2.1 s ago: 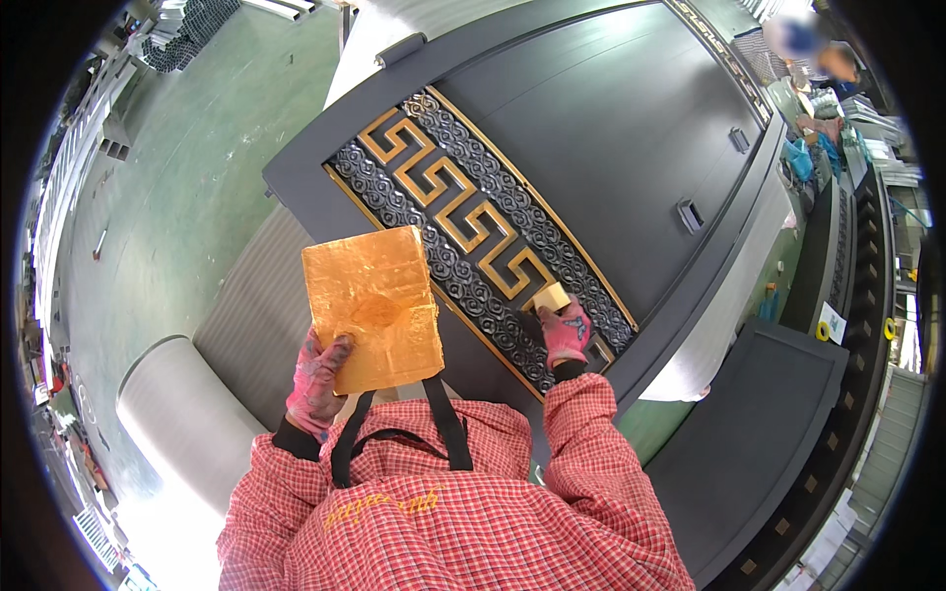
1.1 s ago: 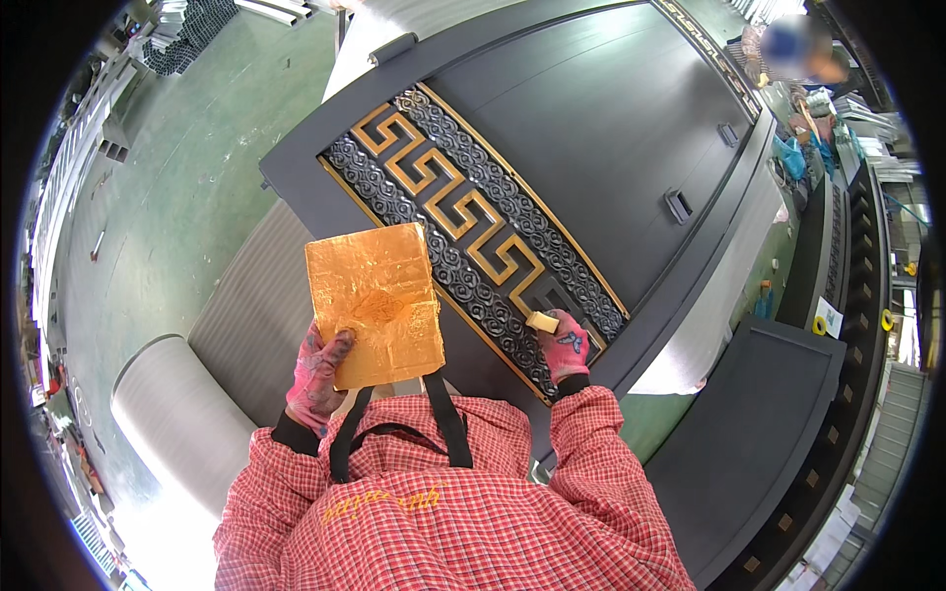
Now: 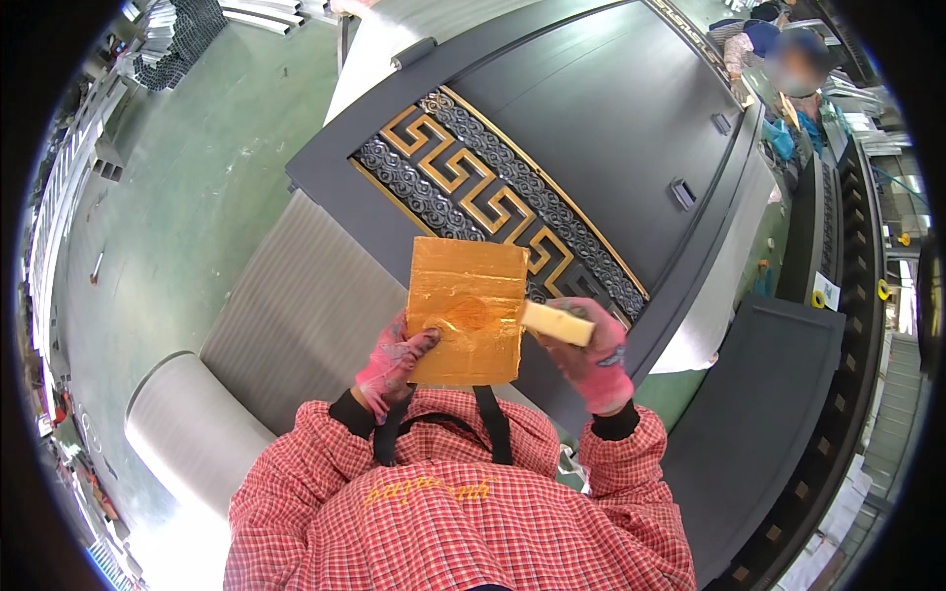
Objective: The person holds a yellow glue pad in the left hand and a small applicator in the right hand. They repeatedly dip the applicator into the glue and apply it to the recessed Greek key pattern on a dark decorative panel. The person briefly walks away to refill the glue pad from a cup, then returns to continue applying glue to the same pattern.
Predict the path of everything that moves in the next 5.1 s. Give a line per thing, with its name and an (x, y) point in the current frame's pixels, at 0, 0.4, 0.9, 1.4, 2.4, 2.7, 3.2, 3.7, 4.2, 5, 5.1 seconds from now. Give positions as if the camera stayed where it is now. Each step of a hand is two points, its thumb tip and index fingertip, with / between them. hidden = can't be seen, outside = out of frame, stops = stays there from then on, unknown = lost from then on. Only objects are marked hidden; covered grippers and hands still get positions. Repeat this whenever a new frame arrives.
gold-coated square cardboard pad: (466, 312) (464, 319) (429, 317) (431, 334) (450, 333) (458, 330) (488, 332) (501, 334) (468, 333) stops
small yellow sponge applicator: (557, 324) (508, 346) (578, 300) (558, 291) (591, 295) (594, 293) (598, 287) (559, 341) (585, 282) (579, 290) (590, 296)
left hand: (434, 331)/(437, 308) (429, 340)/(431, 314) (408, 344)/(401, 315) (414, 366)/(403, 337) (436, 364)/(424, 337) (443, 359)/(431, 334) (470, 359)/(457, 333) (483, 359)/(472, 334) (451, 361)/(437, 337) stops
right hand: (544, 334)/(555, 307) (516, 351)/(518, 323) (574, 301)/(579, 288) (557, 295)/(559, 281) (589, 303)/(594, 289) (589, 298)/(595, 286) (589, 301)/(598, 281) (562, 349)/(559, 321) (586, 281)/(585, 270) (585, 291)/(581, 279) (591, 297)/(589, 283)

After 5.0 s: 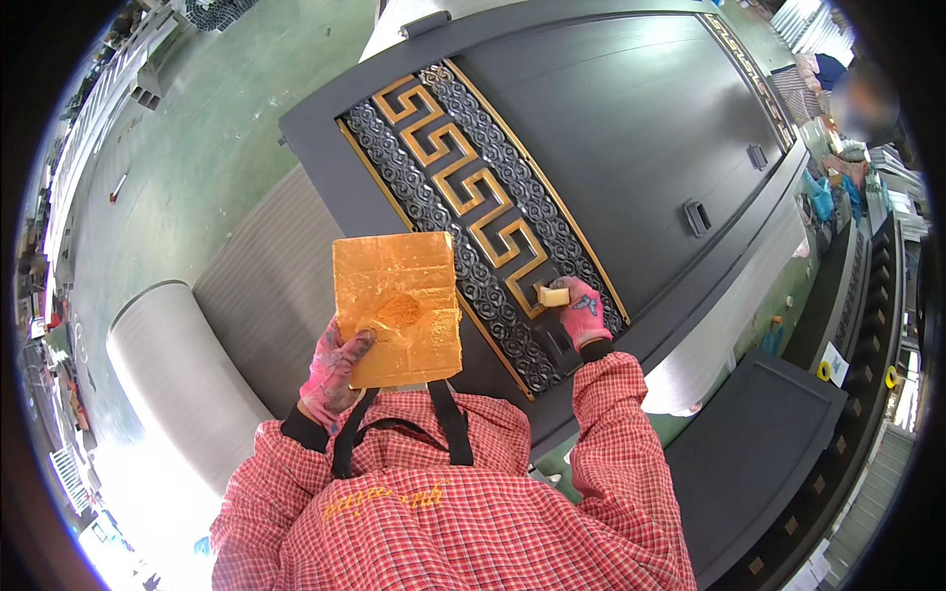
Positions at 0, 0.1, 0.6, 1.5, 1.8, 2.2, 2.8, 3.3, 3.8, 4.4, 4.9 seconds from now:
gold-coated square cardboard pad: (396, 309) (393, 308) (390, 309) (408, 313) (420, 308) (405, 318) (378, 337) (384, 345) stops
small yellow sponge applicator: (553, 297) (563, 306) (573, 274) (561, 267) (471, 325) (476, 334) (582, 282) (567, 276) (582, 301) (579, 309) (553, 329)
left hand: (368, 334)/(369, 305) (365, 333)/(366, 304) (361, 334)/(364, 305) (380, 335)/(382, 306) (390, 330)/(395, 300) (373, 335)/(382, 307) (353, 365)/(353, 334) (362, 378)/(359, 347) stops
right hand: (560, 300)/(557, 286) (565, 307)/(566, 292) (568, 279)/(577, 267) (546, 283)/(560, 260) (476, 338)/(478, 309) (466, 346)/(472, 319) (583, 282)/(583, 270) (572, 273)/(567, 266) (586, 299)/(583, 291) (569, 319)/(579, 308) (549, 338)/(559, 324)

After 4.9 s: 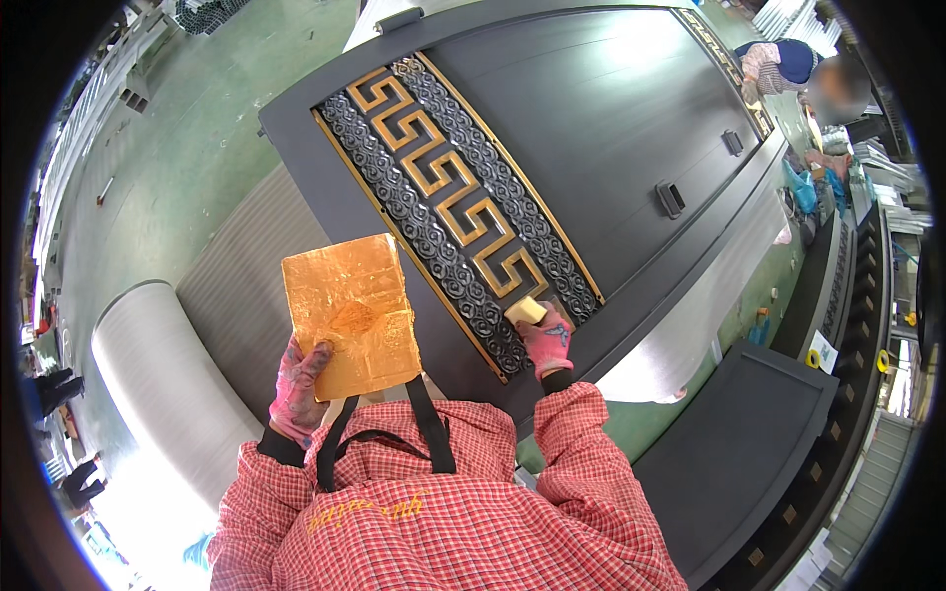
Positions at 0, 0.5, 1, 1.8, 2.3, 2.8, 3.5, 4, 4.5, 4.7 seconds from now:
gold-coated square cardboard pad: (352, 316) (347, 314) (342, 314) (359, 310) (360, 314) (372, 319) (417, 335) (387, 329) (377, 328) (376, 330)
small yellow sponge applicator: (526, 312) (536, 305) (536, 256) (547, 294) (527, 313) (528, 317) (465, 358) (546, 322) (528, 312) (534, 326)
left hand: (325, 346)/(326, 316) (322, 343)/(323, 314) (316, 344)/(317, 314) (330, 338)/(331, 307) (333, 341)/(334, 311) (340, 346)/(344, 317) (385, 358)/(387, 328) (358, 354)/(361, 324) (344, 359)/(346, 329) (349, 357)/(350, 329)
right hand: (522, 321)/(532, 307) (531, 315)/(540, 305) (533, 267)/(542, 254) (538, 304)/(550, 295) (528, 319)/(535, 307) (530, 322)/(534, 310) (471, 368)/(469, 337) (536, 328)/(543, 311) (530, 317)/(533, 303) (533, 331)/(536, 315)

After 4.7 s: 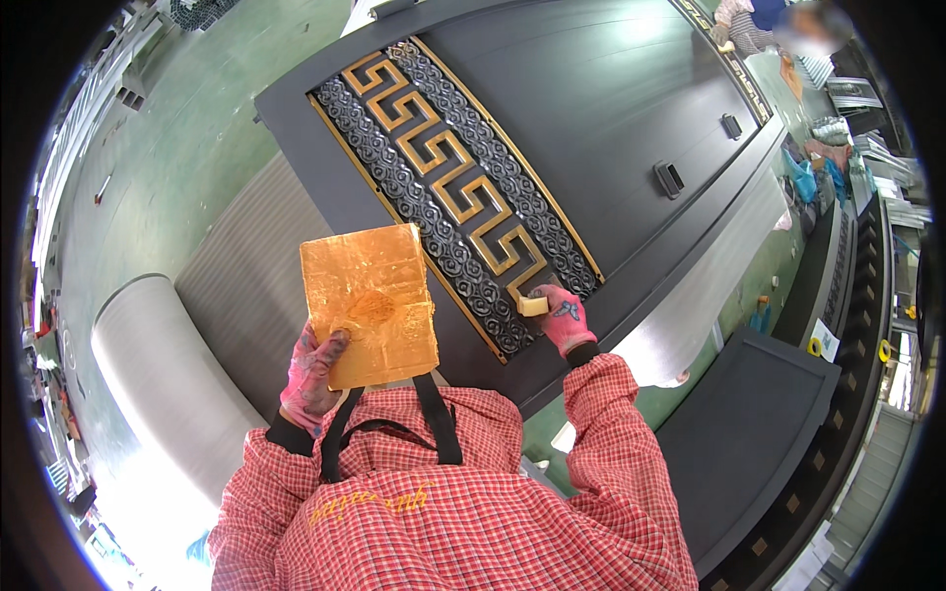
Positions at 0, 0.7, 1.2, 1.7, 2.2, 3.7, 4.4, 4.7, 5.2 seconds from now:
gold-coated square cardboard pad: (370, 306) (369, 308) (366, 309) (368, 308) (364, 306) (370, 307) (280, 271) (255, 256) (220, 185)
small yellow sponge applicator: (532, 306) (550, 316) (565, 306) (551, 297) (565, 304) (583, 271) (321, 265) (269, 249) (283, 126)
left hand: (342, 334)/(343, 306) (341, 337)/(341, 308) (338, 337)/(340, 310) (339, 337)/(340, 307) (336, 339)/(337, 307) (342, 332)/(345, 305) (251, 291)/(270, 270) (230, 275)/(243, 255) (192, 206)/(207, 192)
right hand: (532, 311)/(534, 294) (556, 321)/(552, 303) (568, 315)/(564, 295) (557, 302)/(556, 285) (565, 310)/(566, 288) (563, 282)/(578, 260) (320, 286)/(320, 248) (271, 275)/(265, 239) (282, 137)/(296, 112)

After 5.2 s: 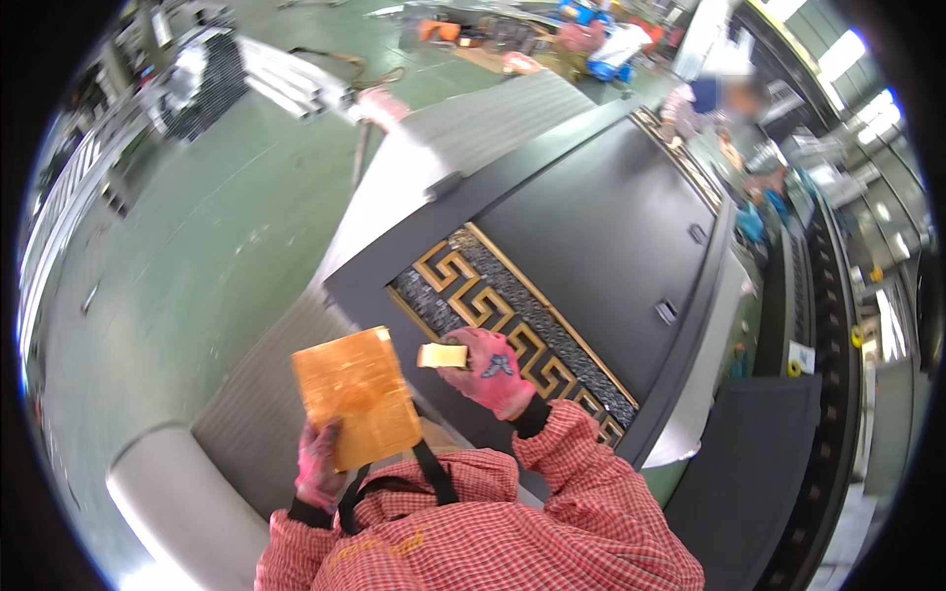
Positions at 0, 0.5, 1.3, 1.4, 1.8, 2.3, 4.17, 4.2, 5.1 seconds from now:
gold-coated square cardboard pad: (358, 397) (301, 333) (284, 302) (285, 303) (291, 306) (294, 308) (296, 305) stops
small yellow sponge applicator: (442, 356) (497, 278) (479, 266) (476, 267) (483, 266) (508, 286) (505, 280) (504, 284) (484, 310)
left hand: (336, 421)/(335, 401) (276, 349)/(278, 334) (260, 314)/(263, 307) (262, 315)/(265, 308) (268, 319)/(272, 311) (270, 322)/(273, 313) (272, 318)/(277, 311) stops
right hand: (445, 368)/(451, 344) (488, 289)/(499, 272) (481, 271)/(481, 259) (479, 273)/(479, 261) (485, 269)/(484, 258) (501, 288)/(503, 280) (495, 286)/(502, 277) (495, 289)/(504, 282) (474, 316)/(482, 309)

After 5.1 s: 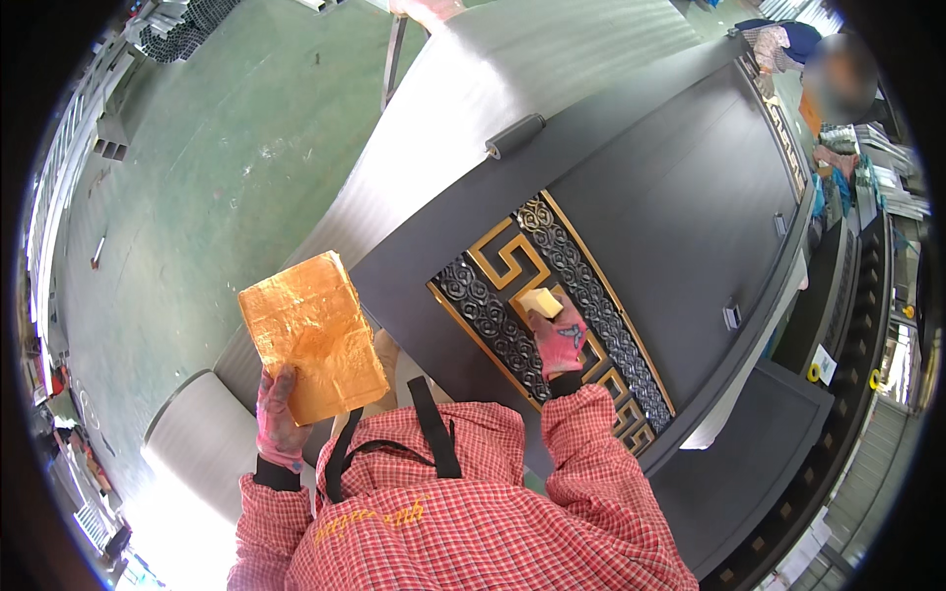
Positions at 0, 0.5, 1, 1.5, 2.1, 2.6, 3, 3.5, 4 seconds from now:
gold-coated square cardboard pad: (315, 338) (326, 339) (339, 338) (403, 339) (437, 345) (391, 338) (393, 338) (391, 337) (382, 337)
small yellow sponge applicator: (541, 303) (539, 314) (549, 333) (574, 319) (493, 367) (559, 328) (560, 305) (556, 311) (567, 296)
left hand: (286, 369)/(291, 342) (296, 370)/(301, 341) (311, 369)/(315, 342) (369, 362)/(372, 337) (403, 365)/(404, 339) (362, 363)/(364, 334) (362, 362)/(364, 334) (358, 362)/(360, 333) (353, 363)/(354, 335)
right hand: (529, 310)/(539, 299) (536, 320)/(544, 308) (552, 337)/(558, 321) (559, 328)/(572, 311) (503, 368)/(506, 342) (559, 333)/(564, 317) (563, 310)/(568, 295) (558, 315)/(564, 300) (567, 300)/(573, 285)

